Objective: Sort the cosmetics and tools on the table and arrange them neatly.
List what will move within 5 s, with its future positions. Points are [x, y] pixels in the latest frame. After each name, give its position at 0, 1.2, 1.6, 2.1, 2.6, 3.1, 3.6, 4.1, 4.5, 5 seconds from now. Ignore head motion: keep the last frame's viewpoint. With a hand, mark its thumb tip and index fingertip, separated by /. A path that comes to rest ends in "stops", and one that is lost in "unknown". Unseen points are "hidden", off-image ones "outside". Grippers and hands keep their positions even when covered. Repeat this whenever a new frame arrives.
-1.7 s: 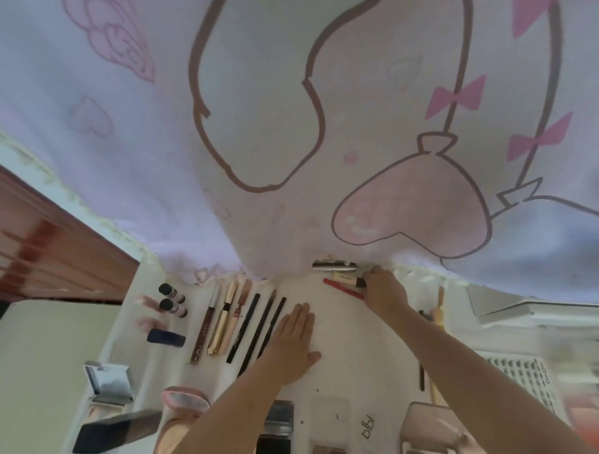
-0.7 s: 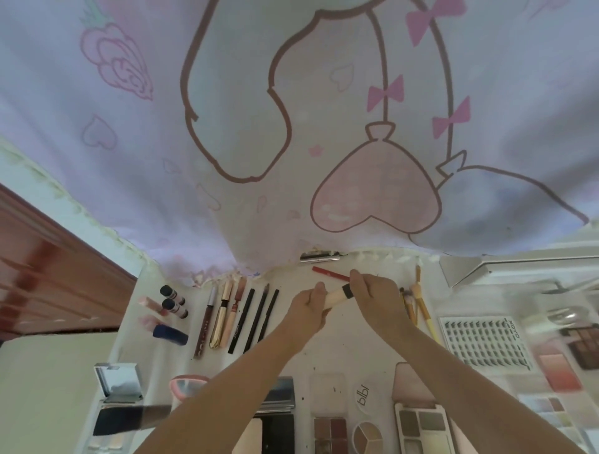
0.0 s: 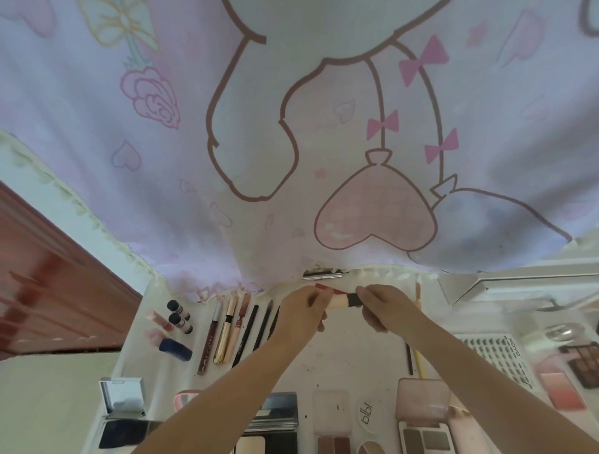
beige concealer tube with black cap: [343, 301] [335, 307] [318, 325] [226, 344] [201, 301] [195, 306] stops
red makeup pencil: [334, 290] [334, 290] [334, 290] [334, 290] [334, 290] [334, 290] [334, 290] [335, 294] [346, 336] [302, 314]
left hand: [329, 285]/[331, 304] [319, 293]/[322, 312] [306, 309]/[308, 327] [198, 329]/[207, 346] [105, 330]/[114, 323] [134, 345]/[140, 318] [114, 322]/[135, 293] [271, 309]/[276, 280] [334, 339]/[321, 336] [292, 318]/[284, 339]
right hand: [353, 289]/[354, 310] [347, 301]/[345, 308] [329, 325]/[320, 324] [240, 344]/[220, 335] [190, 300]/[190, 297] [185, 305]/[185, 293] [232, 312]/[234, 297] [352, 302]/[354, 297] [359, 331]/[357, 334] [459, 287]/[461, 292]

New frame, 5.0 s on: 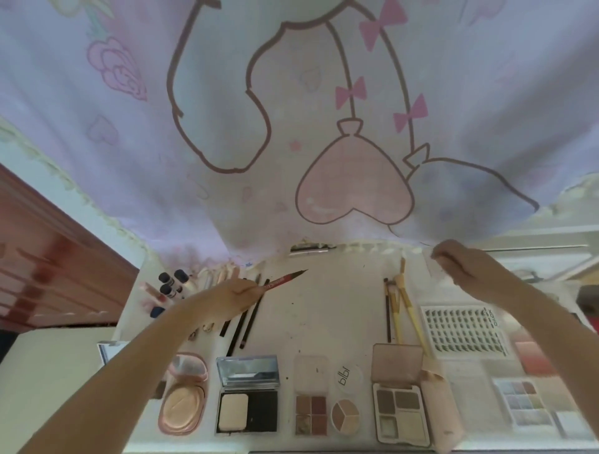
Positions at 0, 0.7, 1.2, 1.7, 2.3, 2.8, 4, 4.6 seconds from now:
red makeup pencil: [279, 282] [304, 292] [295, 310] [269, 298] [265, 292] stops
silver-white makeup pen: [311, 252] [311, 252] [311, 252] [311, 252] [308, 271] [325, 283] [322, 290] [298, 297]
left hand: [268, 286]/[259, 304] [291, 297]/[280, 315] [286, 314]/[285, 319] [260, 303]/[257, 303] [271, 304]/[258, 309] [319, 293]/[308, 304] [311, 290]/[304, 303] [300, 301]/[291, 314]
right hand: [429, 254]/[430, 259] [333, 278]/[330, 276] [308, 299]/[301, 294] [316, 257]/[313, 244] [321, 271]/[325, 273] [331, 256]/[331, 262] [324, 277]/[330, 292] [310, 286]/[304, 286]

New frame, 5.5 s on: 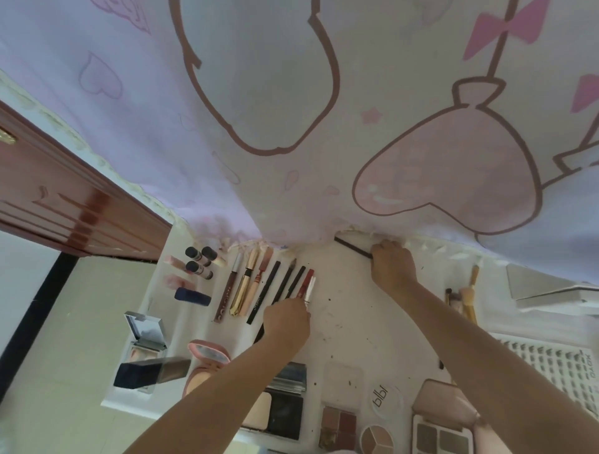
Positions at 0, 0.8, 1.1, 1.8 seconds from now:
slim black eyeliner pencil: [355, 248] [387, 320] [366, 310] [356, 305]
left hand: [310, 304]/[301, 300] [361, 321]/[348, 324] [332, 320]/[320, 341] [319, 322]/[312, 347]
right hand: [379, 258]/[375, 251] [411, 317]/[415, 331] [429, 294]/[430, 308] [392, 289]/[384, 292]

